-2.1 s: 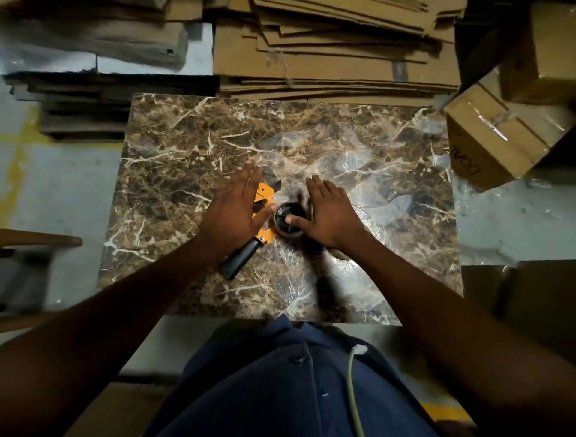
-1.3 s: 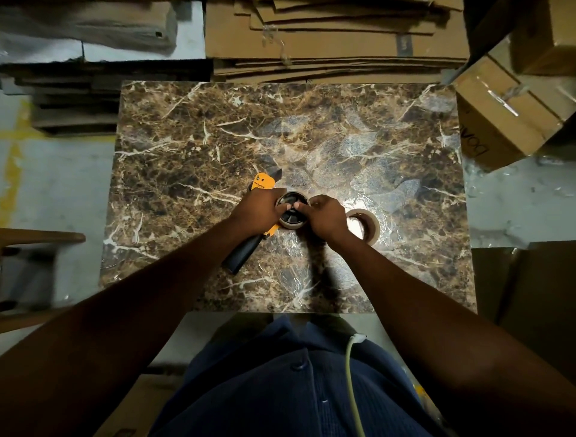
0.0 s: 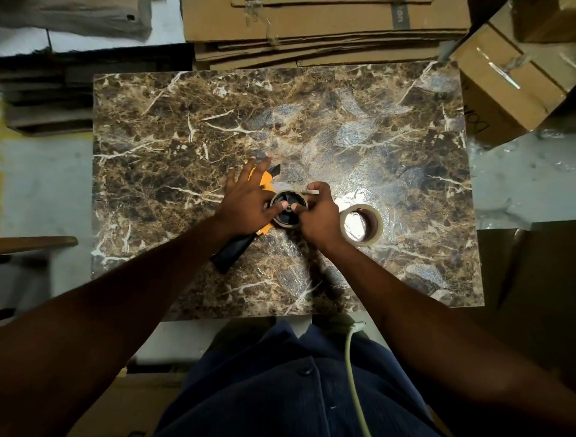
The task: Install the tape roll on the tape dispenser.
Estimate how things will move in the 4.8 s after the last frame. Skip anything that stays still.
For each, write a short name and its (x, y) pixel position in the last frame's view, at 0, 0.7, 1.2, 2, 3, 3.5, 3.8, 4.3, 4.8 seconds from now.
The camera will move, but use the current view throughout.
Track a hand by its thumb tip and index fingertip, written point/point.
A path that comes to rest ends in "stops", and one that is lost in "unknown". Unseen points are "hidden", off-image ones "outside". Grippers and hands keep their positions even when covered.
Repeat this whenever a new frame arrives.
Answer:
empty cardboard tape core: (289, 209) (288, 210) (288, 210) (292, 209) (303, 187) (335, 180) stops
left hand: (286, 201)/(270, 206) (287, 203)/(271, 208) (285, 203)/(268, 209) (289, 203)/(268, 207) (302, 174)/(293, 123) (341, 163)/(327, 121) (348, 168)/(341, 132) (348, 250)/(362, 199) (352, 245)/(358, 197)
right hand: (296, 204)/(309, 188) (296, 206)/(299, 185) (287, 234)/(297, 180) (297, 209)/(314, 182) (306, 181)/(330, 137) (334, 175)/(366, 134) (345, 174)/(376, 141) (352, 250)/(373, 199) (353, 246)/(374, 200)

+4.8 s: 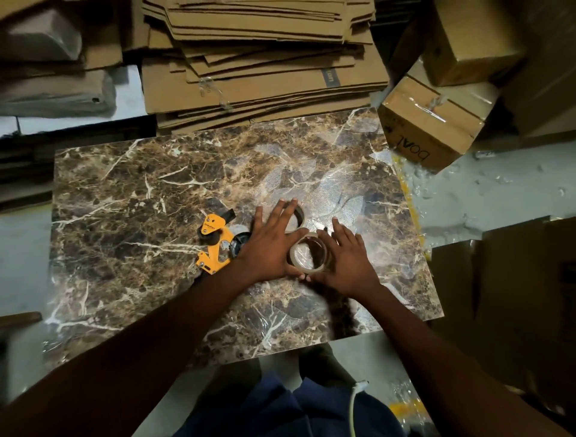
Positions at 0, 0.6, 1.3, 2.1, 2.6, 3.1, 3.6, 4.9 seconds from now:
roll of clear packing tape: (308, 254) (247, 249) (241, 247) (243, 247) (243, 248) (240, 250) (245, 256) (247, 255)
left hand: (306, 274)/(306, 228) (247, 273)/(239, 222) (239, 269)/(232, 219) (239, 255)/(234, 219) (242, 256)/(236, 223) (209, 246)/(194, 229) (216, 252)/(205, 229) (222, 257)/(223, 250)
right hand: (306, 274)/(321, 229) (246, 271)/(255, 220) (238, 268)/(249, 219) (244, 261)/(251, 217) (240, 262)/(253, 221) (229, 274)/(245, 222) (246, 255)/(251, 233) (234, 270)/(221, 218)

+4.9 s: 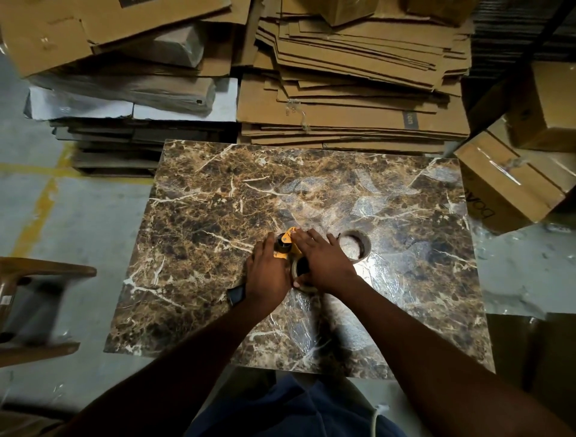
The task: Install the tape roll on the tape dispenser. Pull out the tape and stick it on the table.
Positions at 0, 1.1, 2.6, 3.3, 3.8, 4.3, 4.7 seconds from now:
orange and black tape dispenser: (283, 264) (278, 259) (293, 271) (289, 272) (287, 272) (289, 273) (294, 269)
roll of clear packing tape: (310, 271) (306, 264) (321, 257) (321, 259) (318, 260) (320, 260) (321, 253)
left hand: (287, 266)/(287, 260) (264, 238)/(267, 237) (258, 253)/(264, 248) (262, 245)/(267, 244) (259, 227)/(266, 223) (280, 238)/(271, 255) (271, 242)/(265, 250)
right hand: (295, 282)/(295, 231) (299, 271)/(295, 228) (271, 271)/(290, 238) (277, 261)/(291, 243) (275, 273)/(302, 246) (273, 289)/(282, 311) (283, 290)/(286, 307)

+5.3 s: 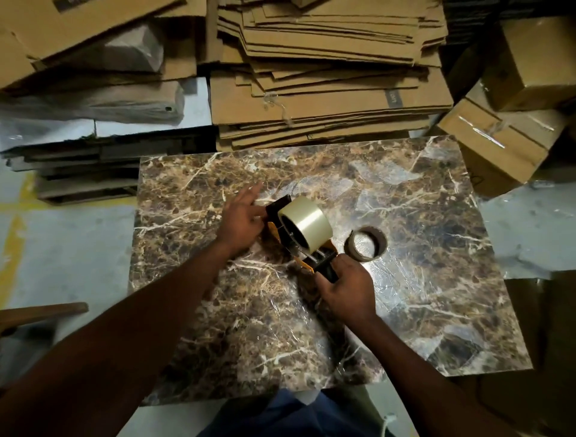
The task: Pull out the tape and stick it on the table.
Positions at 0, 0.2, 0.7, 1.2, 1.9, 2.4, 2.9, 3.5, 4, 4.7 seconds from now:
orange and black tape dispenser: (304, 250) (300, 249) (295, 248) (296, 247) (296, 248) (296, 249) (298, 252) (321, 282) (332, 295) (323, 284)
roll of clear packing tape: (305, 223) (295, 232) (289, 229) (289, 230) (292, 232) (291, 231) (291, 235) (315, 267) (325, 281) (312, 264)
left hand: (265, 219)/(272, 213) (262, 217)/(272, 206) (257, 224)/(270, 201) (272, 220)/(278, 197) (268, 226)/(262, 223) (268, 219)/(271, 198) (267, 224)/(271, 199) (270, 221)/(271, 199) (275, 220)/(272, 199) (293, 239)/(291, 216)
right hand: (316, 274)/(329, 274) (311, 276)/(322, 273) (306, 272)/(316, 272) (303, 269)/(317, 264) (306, 269)/(320, 265) (303, 268)/(317, 273) (305, 273)/(320, 274) (330, 305)/(339, 306) (338, 319)/(348, 325) (335, 309)/(339, 307)

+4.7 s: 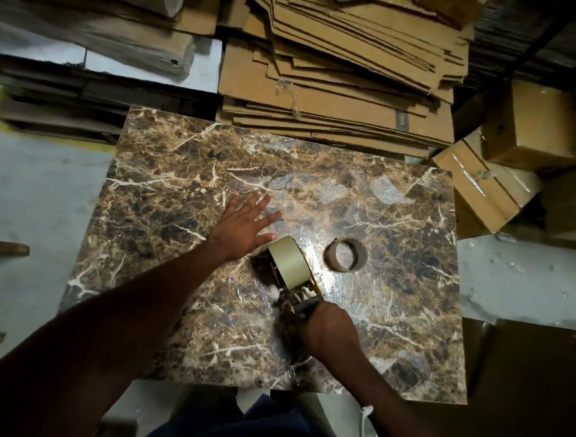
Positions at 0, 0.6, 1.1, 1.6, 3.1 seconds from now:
orange and black tape dispenser: (296, 285) (300, 295) (311, 323) (321, 342) (285, 257)
roll of clear packing tape: (290, 262) (293, 272) (304, 300) (312, 316) (292, 223)
left hand: (276, 232)/(279, 208) (274, 232)/(280, 207) (273, 231)/(279, 208) (275, 233)/(281, 209) (285, 220)/(273, 215)
right hand: (302, 313)/(306, 312) (311, 326)/(318, 336) (325, 368)/(325, 368) (335, 382)/(336, 381) (297, 275)/(309, 275)

